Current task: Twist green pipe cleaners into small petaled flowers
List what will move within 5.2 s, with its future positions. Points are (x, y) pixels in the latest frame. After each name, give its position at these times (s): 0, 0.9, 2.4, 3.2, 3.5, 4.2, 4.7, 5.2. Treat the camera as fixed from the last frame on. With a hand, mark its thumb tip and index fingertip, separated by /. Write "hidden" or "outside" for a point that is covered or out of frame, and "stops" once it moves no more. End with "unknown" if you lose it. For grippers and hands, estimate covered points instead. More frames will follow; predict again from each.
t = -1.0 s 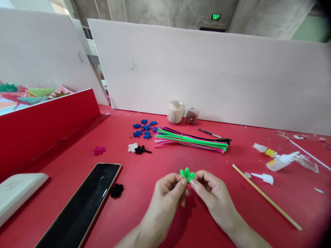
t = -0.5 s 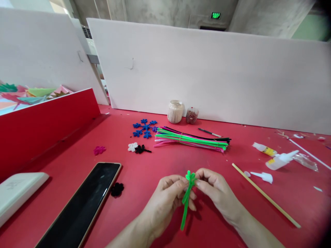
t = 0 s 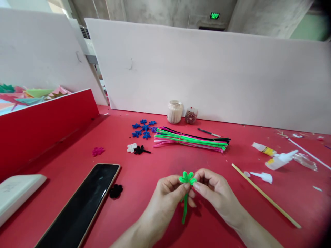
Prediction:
green pipe cleaner flower: (188, 181) (188, 182) (189, 180) (189, 183) (189, 184) (193, 181) (189, 173) (177, 171)
left hand: (192, 183)/(197, 191) (194, 184)/(197, 194) (194, 183)/(195, 192) (190, 182)/(193, 189) (190, 182)/(193, 191) (193, 185)/(198, 196) (184, 176)/(189, 184) (179, 171)/(181, 181)
right hand: (194, 183)/(195, 188) (194, 182)/(199, 190) (196, 179)/(194, 185) (194, 180)/(197, 188) (193, 181)/(196, 188) (195, 174)/(190, 173) (186, 186)/(185, 196) (180, 195)/(176, 209)

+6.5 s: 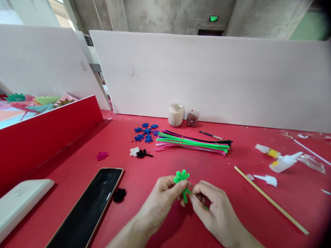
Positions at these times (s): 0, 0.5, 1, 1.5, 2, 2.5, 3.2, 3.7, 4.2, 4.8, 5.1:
green pipe cleaner flower: (182, 179) (184, 179) (185, 179) (187, 180) (189, 181) (190, 182) (188, 181) (186, 182) (187, 183) (186, 182) (184, 180)
left hand: (188, 181)/(194, 190) (191, 188)/(195, 185) (190, 184)/(192, 190) (188, 180)/(191, 198) (191, 182)/(195, 196) (191, 184)/(191, 193) (194, 184)/(193, 192) (193, 183)/(191, 199) (196, 186)/(198, 197) (193, 186)/(195, 197) (191, 184)/(192, 199)
right hand: (192, 196)/(192, 205) (195, 194)/(199, 204) (196, 194)/(198, 204) (193, 195)/(191, 203) (191, 190)/(191, 202) (193, 193)/(192, 201) (196, 186)/(199, 197) (195, 183)/(199, 195) (196, 180)/(197, 191) (196, 184)/(195, 188) (195, 183)/(194, 187)

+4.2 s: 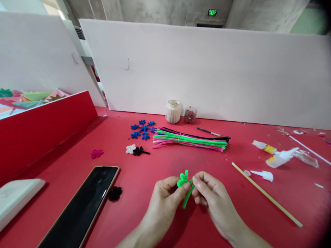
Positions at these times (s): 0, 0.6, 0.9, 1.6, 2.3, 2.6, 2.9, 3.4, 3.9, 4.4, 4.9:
left hand: (193, 183)/(195, 195) (190, 184)/(192, 195) (188, 181)/(189, 196) (188, 181)/(192, 203) (189, 184)/(191, 197) (189, 181)/(193, 195) (191, 185)/(190, 198) (189, 182)/(189, 195) (189, 187)/(188, 202) (189, 182)/(191, 189) (190, 182)/(189, 196)
right hand: (193, 177)/(195, 188) (193, 181)/(192, 185) (192, 180)/(191, 184) (194, 180)/(195, 188) (193, 187)/(190, 187) (194, 190)/(191, 188) (194, 190)/(191, 189) (200, 180)/(195, 186) (194, 187)/(198, 198) (196, 181)/(196, 190) (192, 187)/(199, 198)

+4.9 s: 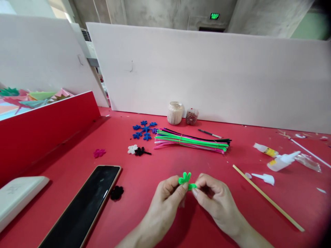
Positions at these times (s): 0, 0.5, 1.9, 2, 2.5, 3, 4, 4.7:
green pipe cleaner flower: (186, 180) (187, 180) (186, 181) (187, 182) (189, 184) (186, 181) (195, 193) (189, 183)
left hand: (191, 183)/(191, 196) (191, 184)/(190, 196) (190, 182)/(193, 195) (192, 184)/(192, 197) (193, 189)/(191, 203) (188, 184)/(188, 197) (193, 198)/(189, 212) (192, 185)/(190, 200)
right hand: (193, 188)/(200, 199) (194, 188)/(200, 197) (199, 192)/(189, 188) (199, 192)/(191, 189) (197, 193)/(194, 199) (192, 189)/(191, 192) (194, 196)/(201, 199) (195, 187)/(197, 194)

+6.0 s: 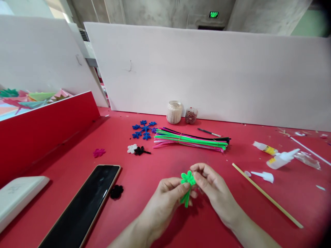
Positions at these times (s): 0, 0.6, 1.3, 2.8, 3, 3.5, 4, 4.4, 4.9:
green pipe cleaner flower: (188, 182) (184, 176) (182, 179) (181, 177) (179, 176) (176, 173) (183, 180) (183, 184) (192, 185)
left hand: (191, 182)/(196, 192) (187, 181)/(190, 190) (188, 180)/(189, 192) (188, 178)/(185, 192) (186, 177)/(181, 190) (183, 174)/(185, 183) (191, 182)/(188, 197) (191, 188)/(189, 200) (192, 174)/(195, 191)
right hand: (196, 173)/(195, 178) (184, 189)/(185, 199) (187, 197)/(194, 204) (193, 184)/(195, 193) (192, 195)/(188, 195) (194, 189)/(190, 185) (187, 193)/(195, 201) (195, 195)/(198, 210) (200, 194)/(205, 204)

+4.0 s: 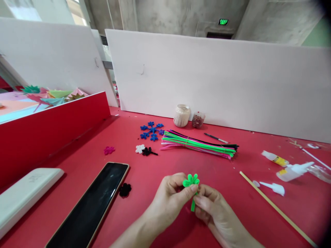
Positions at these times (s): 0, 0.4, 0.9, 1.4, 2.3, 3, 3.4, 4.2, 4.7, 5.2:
green pipe cleaner flower: (191, 183) (191, 187) (200, 189) (200, 182) (198, 186) (199, 191) (204, 187) (203, 186) (202, 180) (203, 179)
left hand: (200, 186)/(197, 200) (200, 192)/(197, 204) (201, 178)/(204, 195) (206, 185)/(198, 196) (209, 191)/(202, 203) (212, 201)/(206, 206) (211, 194)/(207, 203) (209, 192)/(210, 204) (206, 187)/(206, 195) (205, 183)/(200, 187)
right hand: (196, 196)/(203, 206) (202, 199)/(206, 215) (208, 199)/(213, 209) (210, 194)/(211, 206) (206, 186)/(209, 195) (203, 186)/(206, 195) (207, 183)/(208, 190) (206, 183)/(207, 188) (211, 176)/(205, 174) (206, 183)/(206, 192)

